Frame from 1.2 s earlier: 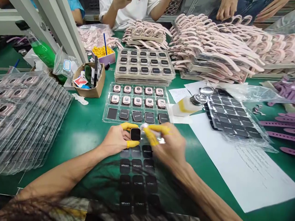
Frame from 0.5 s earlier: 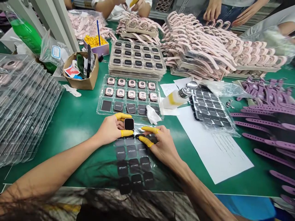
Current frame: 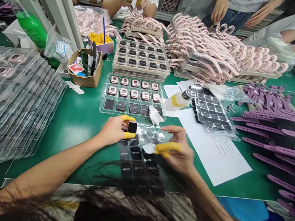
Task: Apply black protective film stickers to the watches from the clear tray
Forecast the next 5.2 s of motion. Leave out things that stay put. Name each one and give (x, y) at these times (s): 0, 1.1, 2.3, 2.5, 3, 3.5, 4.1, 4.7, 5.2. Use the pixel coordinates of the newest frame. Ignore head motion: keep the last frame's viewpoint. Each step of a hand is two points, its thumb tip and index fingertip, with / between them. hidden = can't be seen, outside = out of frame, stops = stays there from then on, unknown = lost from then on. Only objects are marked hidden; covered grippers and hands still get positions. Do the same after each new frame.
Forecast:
pink square smartwatch body: (132, 127) (134, 129) (133, 124) (119, 107) (110, 103) stops
pink square smartwatch body: (112, 90) (112, 90) (112, 90) (112, 90) (112, 88) (131, 108) (138, 126) (136, 125) (134, 122)
white wiping cloth: (155, 115) (155, 115) (155, 115) (155, 115) (155, 115) (155, 115) (155, 115) (162, 119) (133, 130)
black film sticker: (149, 148) (135, 129) (133, 124) (119, 107) (110, 103) stops
left hand: (134, 137)/(135, 123) (135, 138)/(138, 124) (141, 135)/(133, 119) (127, 118)/(123, 103) (111, 90)/(113, 89) (135, 106)/(130, 101) (143, 131)/(136, 119) (144, 137)/(139, 121) unknown
right hand: (160, 144)/(160, 147) (136, 128)/(139, 125) (148, 125)/(146, 118) (136, 136)/(132, 131) (131, 140)/(128, 139) unknown

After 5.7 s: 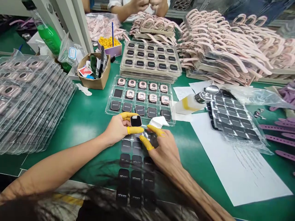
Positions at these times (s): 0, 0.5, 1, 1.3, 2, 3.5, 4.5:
pink square smartwatch body: (136, 121) (131, 118) (134, 122) (137, 127) (141, 131) (141, 131) (135, 117)
clear sheet of black stickers: (136, 167) (136, 160) (137, 163) stops
black film sticker: hidden (138, 132) (136, 141) (143, 131) (141, 131) (142, 131) (135, 118)
left hand: (145, 134)/(138, 116) (142, 131)/(136, 114) (144, 133)/(138, 117) (143, 138)/(143, 123) (143, 142)/(145, 127) (142, 140)/(144, 127) (143, 128)/(136, 112)
right hand: (141, 139)/(143, 128) (144, 131)/(143, 132) (149, 145)/(141, 145) (147, 134)/(151, 130) (142, 130)/(145, 127) (142, 130)/(145, 127) (145, 132)/(143, 127)

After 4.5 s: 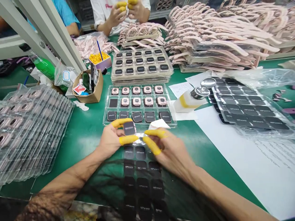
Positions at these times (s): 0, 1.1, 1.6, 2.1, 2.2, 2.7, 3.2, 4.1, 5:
pink square smartwatch body: (129, 128) hidden (113, 104) stops
pink square smartwatch body: (125, 102) (123, 101) (140, 141) (141, 135) (141, 134) (136, 136) (136, 125) (135, 126) (144, 137)
white wiping cloth: (159, 125) (159, 125) (159, 125) (159, 125) (159, 125) (140, 138) (168, 123) stops
clear sheet of black stickers: (142, 173) (142, 173) (142, 173) (142, 173) (142, 173) (142, 173) (142, 173) (149, 174) (144, 178)
black film sticker: (129, 128) hidden (113, 104) stops
black film sticker: (140, 152) (140, 152) (140, 152) (140, 152) (140, 152) (140, 152) (140, 152) (137, 146) (144, 137)
left hand: (139, 138)/(131, 122) (123, 105)/(125, 102) (149, 138)/(144, 129) unknown
right hand: (143, 141)/(141, 136) (137, 151)/(138, 151) (155, 144)/(154, 138) (164, 140)/(164, 142) (164, 137)/(166, 136) (145, 135)/(143, 135) (153, 138)/(152, 129) (147, 150)/(140, 154) (144, 136)/(148, 133)

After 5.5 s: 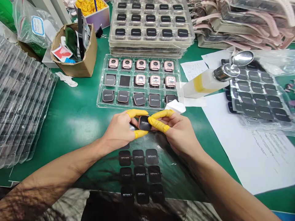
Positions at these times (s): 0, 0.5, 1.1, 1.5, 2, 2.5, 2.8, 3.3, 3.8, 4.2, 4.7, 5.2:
pink square smartwatch body: (144, 123) (144, 124) (144, 122) (145, 123) (144, 123) (144, 123) (144, 122) (124, 75) (124, 80) stops
pink square smartwatch body: (140, 80) (140, 80) (140, 80) (140, 80) (140, 80) (140, 80) (140, 80) (140, 80) (140, 80) (142, 75) (147, 120) (144, 124)
black film sticker: (145, 123) (145, 124) (145, 122) (146, 123) (145, 124) (145, 123) (144, 123) (124, 75) (124, 80) stops
left hand: (144, 131)/(147, 115) (143, 132)/(146, 115) (144, 131)/(145, 114) (144, 132)/(145, 115) (145, 132)/(146, 115) (145, 132)/(146, 115) (144, 131)/(146, 114) (127, 89)/(123, 72) (132, 62)/(131, 63) (142, 77)/(144, 76) (157, 138)/(146, 115) (153, 139)/(147, 115)
right hand: (147, 125)/(151, 120) (145, 125)/(152, 117) (148, 125)/(151, 118) (148, 126)/(152, 118) (148, 124)/(151, 119) (147, 124)/(151, 119) (147, 125)/(151, 118) (141, 125)/(138, 127) (140, 127)/(137, 128) (145, 126)/(140, 126) (147, 130)/(148, 122) (148, 125)/(148, 120)

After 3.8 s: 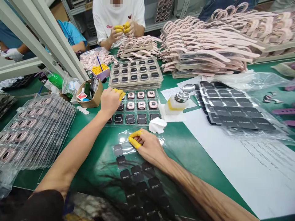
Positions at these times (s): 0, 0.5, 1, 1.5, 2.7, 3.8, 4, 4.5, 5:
pink square smartwatch body: (130, 106) (131, 103) (131, 133) (132, 136) (132, 136) (111, 115) (113, 116) (115, 118) (115, 119)
white wiping cloth: (158, 125) (158, 125) (158, 125) (158, 125) (139, 140) (157, 129) stops
left hand: (123, 97)/(124, 96) (131, 104)/(133, 103) (136, 144)/(133, 130) (138, 147)/(135, 130) (137, 146)/(135, 130) (115, 121)/(114, 112) (117, 123)/(116, 113) (119, 126)/(118, 114) (119, 127)/(119, 115)
right hand: (132, 140)/(130, 141) (133, 138)/(130, 138) (132, 140)/(133, 134) (134, 137)/(134, 133) (135, 135)/(134, 136) (123, 144)/(124, 141) (125, 143)/(124, 143) (120, 148)/(122, 143) (121, 145)/(123, 139)

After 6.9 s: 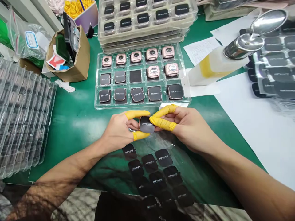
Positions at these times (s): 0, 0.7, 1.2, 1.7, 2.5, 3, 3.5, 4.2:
pink square smartwatch body: (145, 124) (145, 124) (142, 120) (140, 119) (137, 89) (135, 75) stops
pink square smartwatch body: (153, 72) (153, 72) (153, 72) (153, 72) (153, 72) (145, 56) (143, 122) (137, 108)
white wiping cloth: (173, 106) (173, 106) (173, 106) (173, 106) (173, 106) hidden hidden (168, 109)
black film sticker: (147, 125) (146, 124) (142, 120) (139, 118) hidden hidden (134, 75) (134, 75)
left hand: (152, 138)/(149, 117) (150, 137)/(148, 117) (152, 137)/(144, 114) (152, 135)/(139, 110) (145, 64)/(140, 60) (151, 67)/(153, 68) (153, 134)/(150, 115) (147, 122)/(136, 100)
right hand: (150, 123)/(153, 119) (148, 126)/(152, 120) (147, 140)/(140, 123) (149, 124)/(145, 102) (137, 138)/(133, 134) (184, 121)/(177, 118) (153, 126)/(150, 123) (167, 108)/(169, 110)

